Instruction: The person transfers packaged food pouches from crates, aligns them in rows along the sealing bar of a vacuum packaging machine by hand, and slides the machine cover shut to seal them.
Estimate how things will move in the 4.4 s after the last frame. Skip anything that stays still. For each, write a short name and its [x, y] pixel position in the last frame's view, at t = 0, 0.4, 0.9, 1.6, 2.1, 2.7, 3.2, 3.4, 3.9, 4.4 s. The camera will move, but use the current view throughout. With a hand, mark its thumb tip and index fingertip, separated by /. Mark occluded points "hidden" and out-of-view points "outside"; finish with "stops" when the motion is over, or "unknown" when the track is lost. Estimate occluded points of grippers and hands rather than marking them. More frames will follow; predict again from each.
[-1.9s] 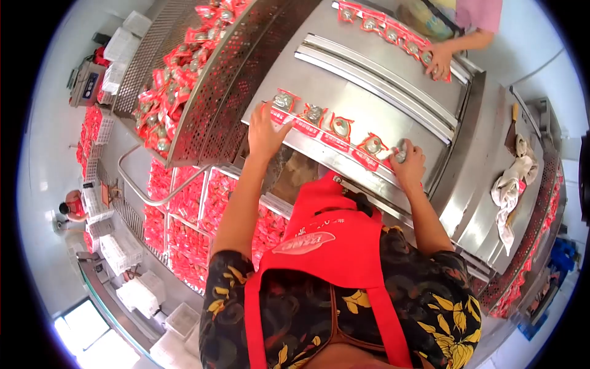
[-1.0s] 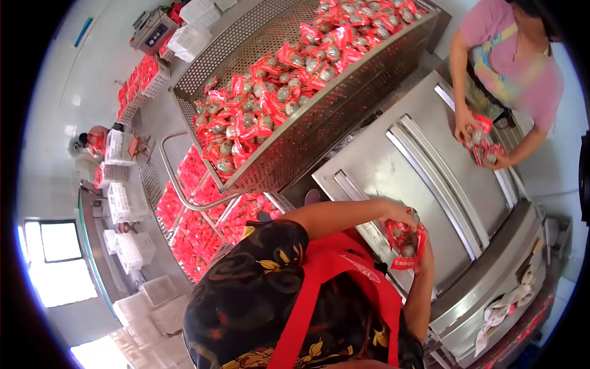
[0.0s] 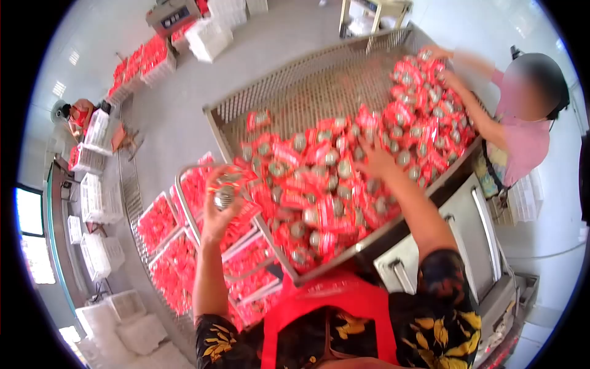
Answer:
bunch of sealed red pouches: [229, 192] [272, 118] hidden hidden hidden hidden hidden hidden hidden hidden
left hand: [242, 201]/[227, 171] [298, 127]/[288, 107] [305, 109]/[295, 100] [434, 357]/[438, 354] outside outside outside outside stops
right hand: [358, 165]/[362, 138] [426, 271]/[439, 253] [385, 365]/[393, 364] outside outside outside outside outside outside outside

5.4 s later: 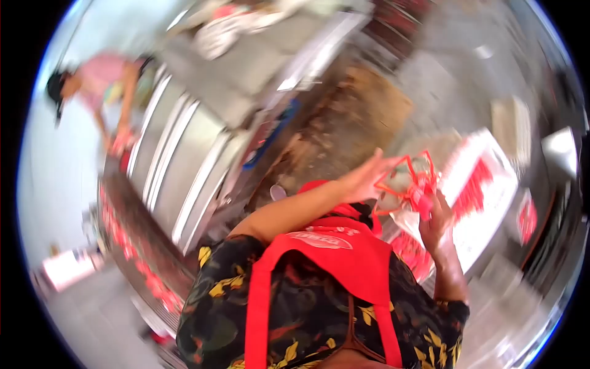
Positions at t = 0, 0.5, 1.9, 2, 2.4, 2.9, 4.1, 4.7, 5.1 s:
handful of unsealed red pouches: [412, 186] [164, 185] hidden hidden hidden hidden hidden hidden hidden
red food pouch: hidden hidden [190, 158] [192, 157] [188, 157] [202, 153] [206, 145] [209, 142] [211, 141]
left hand: [378, 150]/[402, 162] [156, 190]/[172, 177] [173, 166]/[175, 165] [174, 164]/[178, 164] [174, 160]/[183, 164] [189, 161]/[189, 162] [196, 158]/[194, 155] [203, 149]/[205, 153] [201, 148]/[202, 153]
right hand: [426, 208]/[420, 191] [161, 185]/[157, 183] [186, 148]/[189, 153] [189, 149]/[192, 151] [179, 157]/[175, 157] [200, 149]/[199, 142] [208, 143]/[203, 138] [209, 140]/[207, 141] [212, 145]/[221, 149]

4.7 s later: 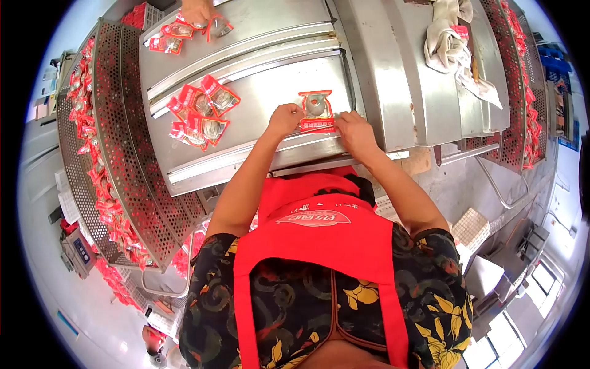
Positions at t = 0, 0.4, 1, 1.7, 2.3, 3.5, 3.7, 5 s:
red food pouch: [316, 110] [318, 109] [336, 114] stops
red food pouch: [221, 95] [221, 95] [221, 95] [263, 120] [267, 118] [294, 123] [300, 122] [300, 122]
red food pouch: [188, 136] [188, 136] [188, 136] [188, 136] [188, 136] [190, 133] [228, 125] [260, 127]
left hand: [306, 113]/[303, 119] [307, 113]/[304, 120] [286, 106]/[273, 93] [246, 134]/[247, 128] [257, 121]/[255, 125] [199, 132]/[191, 132] [216, 138]/[215, 132] [245, 136]/[242, 125]
right hand: [342, 129]/[338, 127] [332, 130]/[338, 142] [349, 133]/[361, 128] [269, 122]/[273, 125] [275, 125]/[276, 119] [276, 142]/[279, 136] [241, 130]/[245, 132] [261, 146]/[259, 132]

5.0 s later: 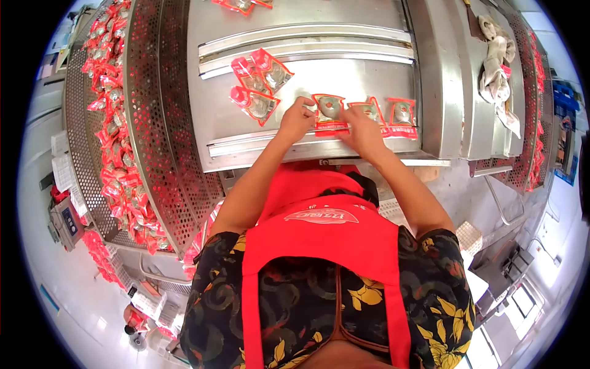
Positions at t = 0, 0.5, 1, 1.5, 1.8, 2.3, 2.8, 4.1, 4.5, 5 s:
red food pouch: [256, 104] [263, 105] [286, 121] [297, 118] [294, 120] [302, 124] stops
red food pouch: [249, 76] [249, 76] [249, 76] [249, 76] [249, 76] [243, 94] [256, 120] [257, 129] [261, 128] [261, 128]
red food pouch: [273, 71] [273, 71] [273, 71] [273, 71] [273, 71] [273, 71] [273, 71] [228, 97] [233, 115] [237, 126]
left hand: [315, 119]/[312, 107] [257, 114]/[254, 107] [274, 129]/[265, 117] [278, 126]/[274, 115] [276, 115]/[266, 107] [243, 102]/[240, 93] [242, 129]/[237, 120] [213, 110]/[208, 108] [212, 122]/[208, 119] [213, 132]/[210, 125]
right hand: [343, 132]/[346, 118] [321, 132]/[324, 129] [294, 126]/[295, 121] [313, 118]/[312, 111] [303, 146]/[302, 137] [312, 139]/[311, 134] [262, 128]/[270, 114] [236, 123]/[241, 121] [227, 121]/[239, 107] [241, 127]/[238, 116]

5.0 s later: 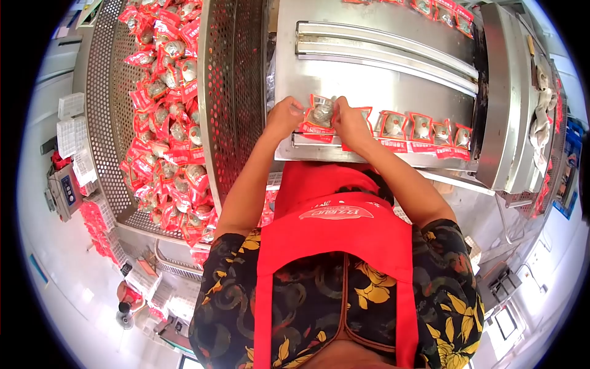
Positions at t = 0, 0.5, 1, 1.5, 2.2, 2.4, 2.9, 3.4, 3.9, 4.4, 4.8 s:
left hand: [304, 119]/[299, 110] [301, 130]/[294, 123] [325, 154]/[326, 145] [329, 163]/[333, 152] [373, 199]/[374, 190] [370, 208]/[371, 200] [365, 162]/[369, 154] [376, 168]/[377, 163] [443, 163]/[450, 158] [448, 168]/[455, 164] [431, 161]/[431, 158]
right hand: [337, 120]/[338, 108] [337, 159]/[337, 144] [384, 159]/[387, 147] [423, 158]/[426, 151] [454, 171]/[456, 164] [466, 163]/[468, 158] [453, 195]/[455, 191] [453, 222]/[454, 218] [452, 239]/[453, 236] [455, 239]/[456, 236] [470, 223]/[469, 220]

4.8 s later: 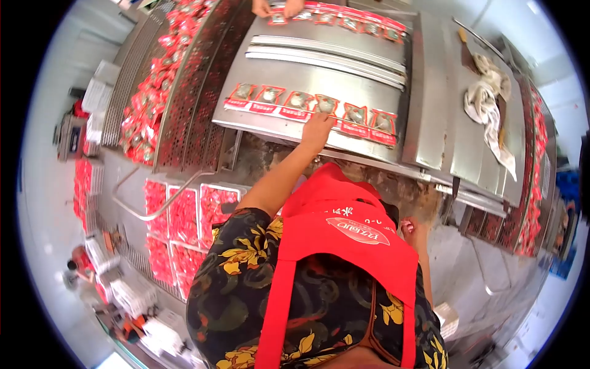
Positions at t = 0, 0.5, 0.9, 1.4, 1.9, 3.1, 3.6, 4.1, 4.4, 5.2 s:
steel vacuum machine cover: [470, 106] [470, 106] [470, 106] [470, 106] [470, 106] [460, 81] [332, 54] [333, 67] [346, 69] [439, 83]
sealed red food pouch: hidden hidden hidden hidden hidden hidden hidden [433, 146] [433, 146] [445, 150]
left hand: [329, 125]/[329, 123] [295, 210]/[291, 204] [286, 254]/[283, 255] [269, 235]/[267, 234] [257, 207]/[258, 209] [261, 199]/[260, 195] [274, 133]/[267, 120] [279, 114]/[272, 102] [274, 118]/[271, 108] [465, 160]/[457, 139]
right hand: [405, 225]/[404, 221] [404, 214]/[404, 211] [391, 211]/[388, 207] [386, 219]/[386, 215] [459, 222]/[463, 213] [501, 230]/[503, 230] [371, 177]/[380, 172] [336, 166]/[341, 164] [343, 179]/[347, 163] [489, 171]/[496, 161]

